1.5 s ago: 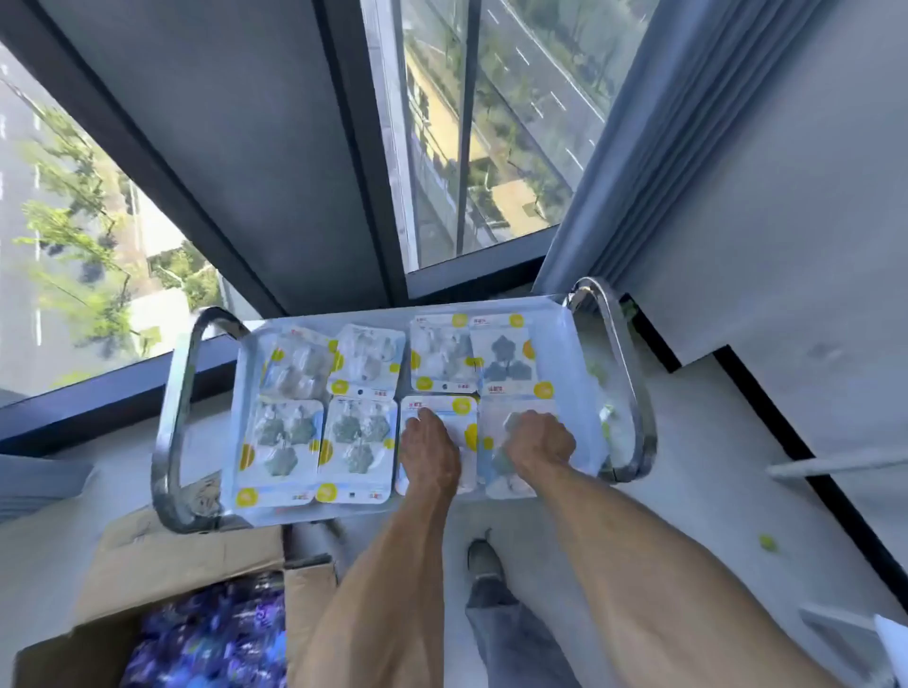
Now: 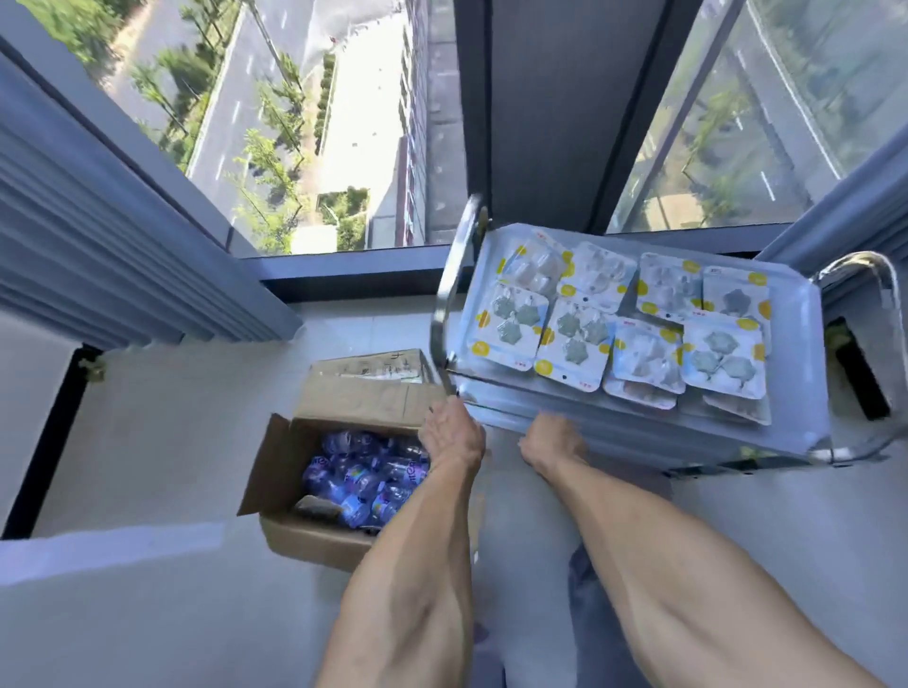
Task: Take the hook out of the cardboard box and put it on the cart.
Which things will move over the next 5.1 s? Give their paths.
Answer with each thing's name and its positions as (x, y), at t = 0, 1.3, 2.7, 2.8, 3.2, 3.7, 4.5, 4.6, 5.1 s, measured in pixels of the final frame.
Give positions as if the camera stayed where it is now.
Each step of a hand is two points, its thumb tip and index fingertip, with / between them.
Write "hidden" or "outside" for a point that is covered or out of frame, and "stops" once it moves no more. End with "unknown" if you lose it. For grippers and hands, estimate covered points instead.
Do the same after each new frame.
hook pack with blue flower hooks: hidden hidden (354, 479) (355, 478) (357, 482) (367, 489) (371, 457) (374, 440) (481, 371)
hook pack with pale green hooks: hidden (375, 533) (409, 497) (406, 499) (406, 503) (408, 501) (402, 480) (408, 477) (532, 425)
left hand: (465, 423)/(458, 414) (343, 493)/(334, 510) (353, 479)/(352, 471) (348, 474)/(347, 465) (347, 472)/(345, 468) (353, 469)/(357, 467) (347, 452)/(351, 449) (344, 436)/(348, 432) (464, 393)/(466, 388)
right hand: (529, 443)/(536, 435) (377, 528)/(380, 519) (385, 490)/(393, 479) (391, 488)/(400, 477) (400, 480)/(404, 488) (397, 485)/(400, 486) (389, 459)/(390, 458) (395, 455)/(397, 454) (536, 413)/(537, 405)

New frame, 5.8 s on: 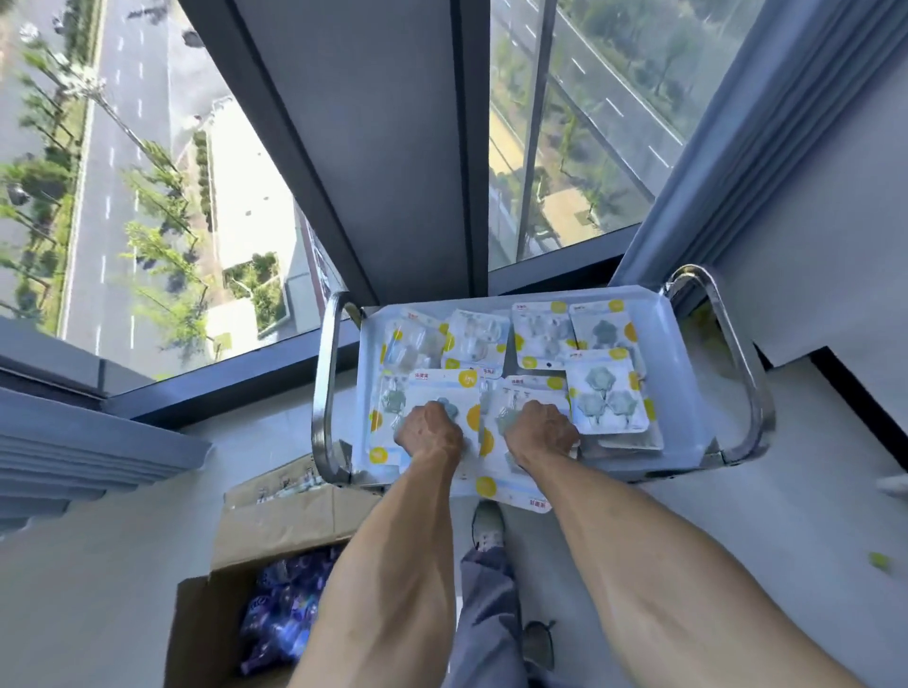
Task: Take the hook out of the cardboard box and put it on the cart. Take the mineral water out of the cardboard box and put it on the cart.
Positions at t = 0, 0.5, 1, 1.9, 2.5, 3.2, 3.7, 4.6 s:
hook pack with blue flower hooks: (440, 421) (408, 419) (401, 403) stops
hook pack with pale green hooks: (516, 447) (476, 426) (470, 413) (477, 397) stops
Ganten water bottle: hidden hidden hidden hidden (350, 607) (350, 607) (350, 607) (352, 636)
left hand: (444, 427)/(437, 421) (401, 400)/(402, 397) (407, 388)/(406, 387) (244, 630)/(245, 617) outside (357, 619)/(355, 622) (361, 601)/(352, 621) (347, 607)/(336, 624)
right hand: (523, 431)/(529, 422) (478, 390)/(480, 385) (477, 378)/(477, 370) (370, 541)/(370, 519) (349, 642)/(351, 631) (353, 568)/(352, 566) (368, 596)/(364, 573) (364, 592)/(362, 581)

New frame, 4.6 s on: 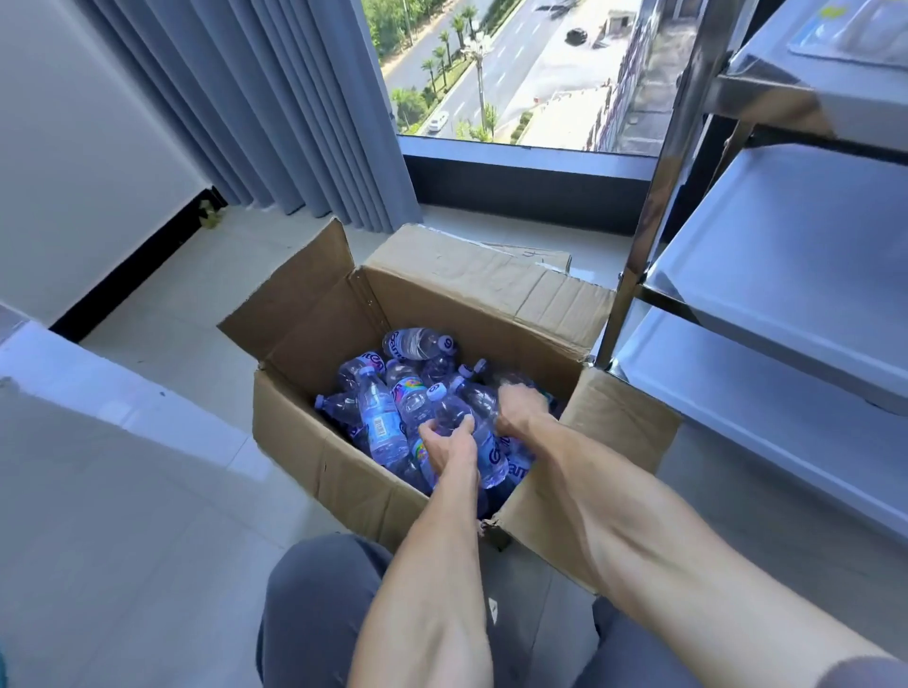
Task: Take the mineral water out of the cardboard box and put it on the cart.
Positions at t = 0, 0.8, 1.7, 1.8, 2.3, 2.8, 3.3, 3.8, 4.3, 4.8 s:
Ganten water bottle: (468, 433) (557, 446) outside outside outside (576, 679) (682, 490) (798, 244) (805, 207) (804, 195)
Ganten water bottle: (490, 404) (658, 430) outside outside (722, 631) (685, 630) (784, 513) (876, 293) (883, 234) (870, 216)
left hand: (469, 417)/(442, 423) (552, 397)/(541, 390) (610, 661)/(635, 600) (596, 640)/(641, 625) (559, 592)/(602, 602) (564, 567)/(623, 560) (693, 464)/(629, 414) (845, 228)/(749, 217) (841, 209)/(755, 173) (804, 233)/(756, 183)
right hand: (500, 421)/(503, 409) (641, 491)/(690, 422) outside/(676, 601) outside/(679, 610) (754, 626)/(672, 596) (708, 618)/(639, 572) (766, 507)/(801, 486) (864, 261)/(905, 278) (836, 236)/outside (821, 224)/(885, 216)

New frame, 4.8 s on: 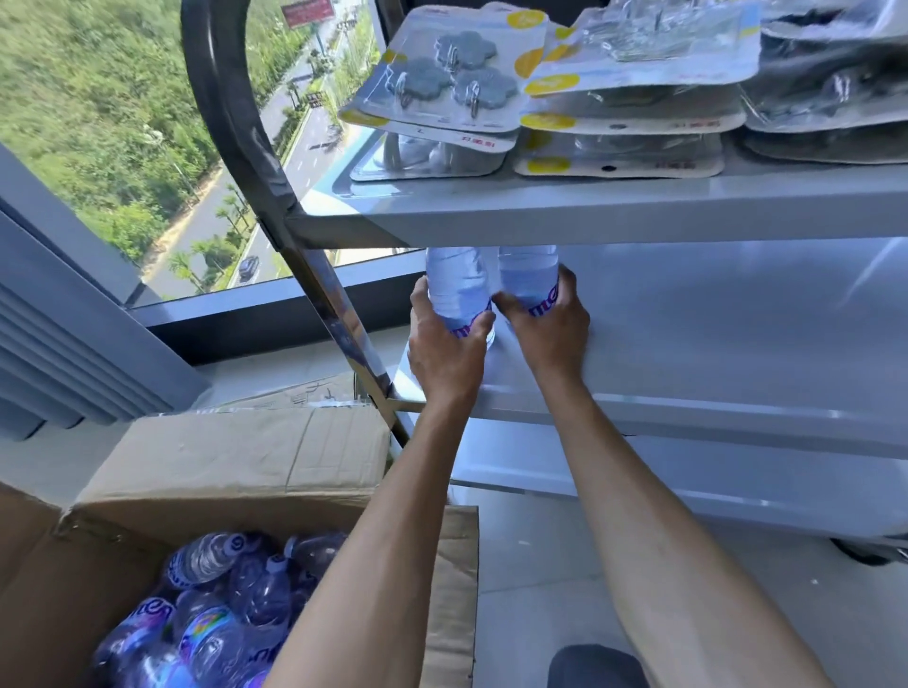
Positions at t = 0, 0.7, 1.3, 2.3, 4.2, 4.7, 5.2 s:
Ganten water bottle: (460, 284) (473, 269) (476, 269) (474, 248) stops
Ganten water bottle: (528, 278) (532, 270) (529, 265) (524, 247) stops
Ganten water bottle: hidden hidden hidden hidden outside (241, 666) (245, 682)
left hand: (488, 309)/(430, 279) (492, 297)/(456, 286) (488, 299)/(447, 285) (478, 280)/(454, 279) outside (228, 637)/(254, 626) (180, 655)/(239, 642)
right hand: (497, 297)/(539, 273) (517, 300)/(549, 282) (528, 287)/(556, 276) (537, 279)/(556, 267) (312, 630)/(333, 600) (270, 647)/(241, 616) outside/(218, 672)

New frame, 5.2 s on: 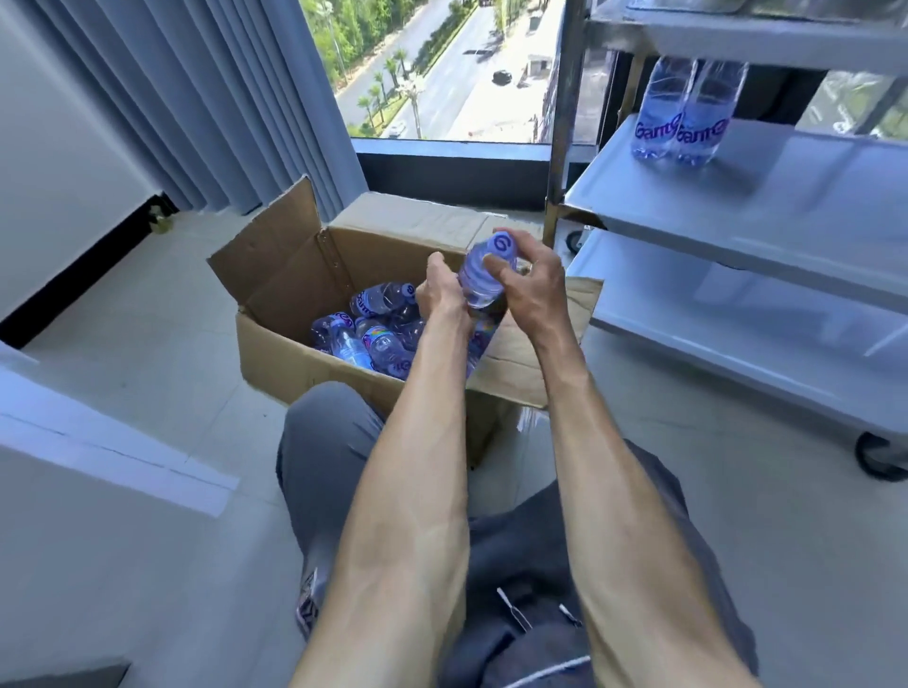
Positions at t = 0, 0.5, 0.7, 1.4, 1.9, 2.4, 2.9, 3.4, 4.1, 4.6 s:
Ganten water bottle: (484, 271) (609, 380) (627, 360) (626, 358) (616, 335) (681, 218) (657, 134) (657, 131) stops
left hand: (446, 258)/(466, 274) (569, 385)/(610, 426) (575, 365)/(610, 394) (567, 357)/(584, 365) (548, 350)/(600, 366) (646, 254)/(638, 218) (665, 158)/(642, 133) (660, 144)/(637, 104) (451, 279)/(458, 272) (399, 324)/(376, 332)
right hand: (489, 257)/(493, 240) (682, 295)/(639, 294) (711, 270)/(687, 273) (683, 263)/(685, 283) (629, 287)/(646, 276) (652, 211)/(713, 185) (708, 158)/(708, 142) (695, 176)/(702, 161) (533, 211)/(523, 203) (463, 319)/(474, 316)

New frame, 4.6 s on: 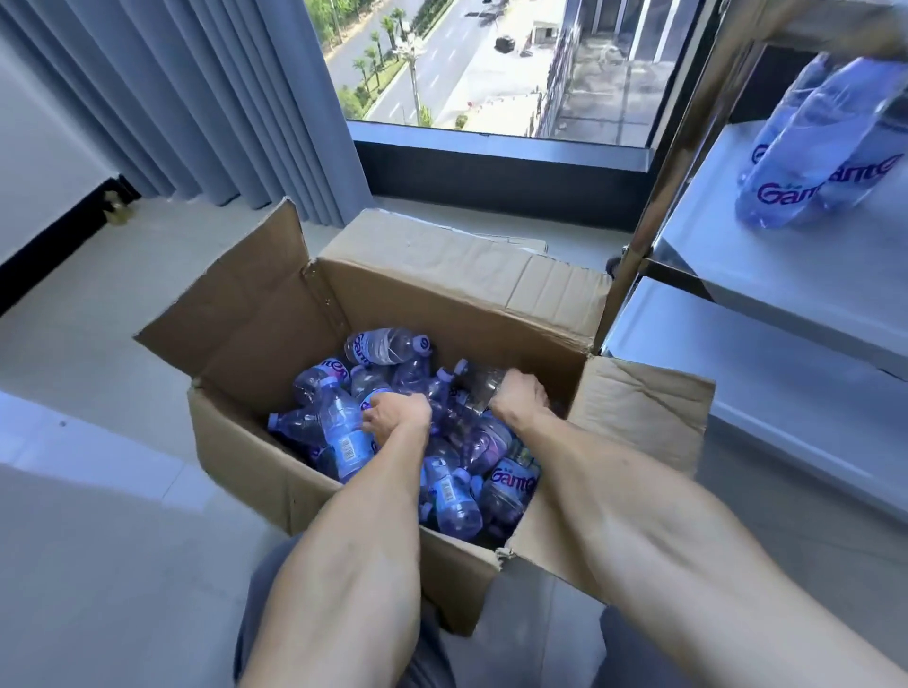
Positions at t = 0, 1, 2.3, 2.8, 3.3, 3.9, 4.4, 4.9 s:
Ganten water bottle: (380, 401) (411, 403) (685, 574) (647, 551) (670, 478) (797, 196) (785, 181) (774, 186)
Ganten water bottle: (497, 390) (463, 375) outside (886, 676) (853, 557) outside (874, 180) (866, 184)
left hand: (411, 399)/(380, 405) (404, 383)/(405, 401) outside outside/(725, 595) (772, 533)/(709, 502) (862, 212)/(808, 170) (833, 191)/(779, 148) (799, 239)/(763, 184)
right hand: (496, 395)/(507, 387) (445, 397)/(478, 367) outside outside/(849, 637) outside/(825, 519) outside (856, 169)/outside (849, 209)/(886, 215)

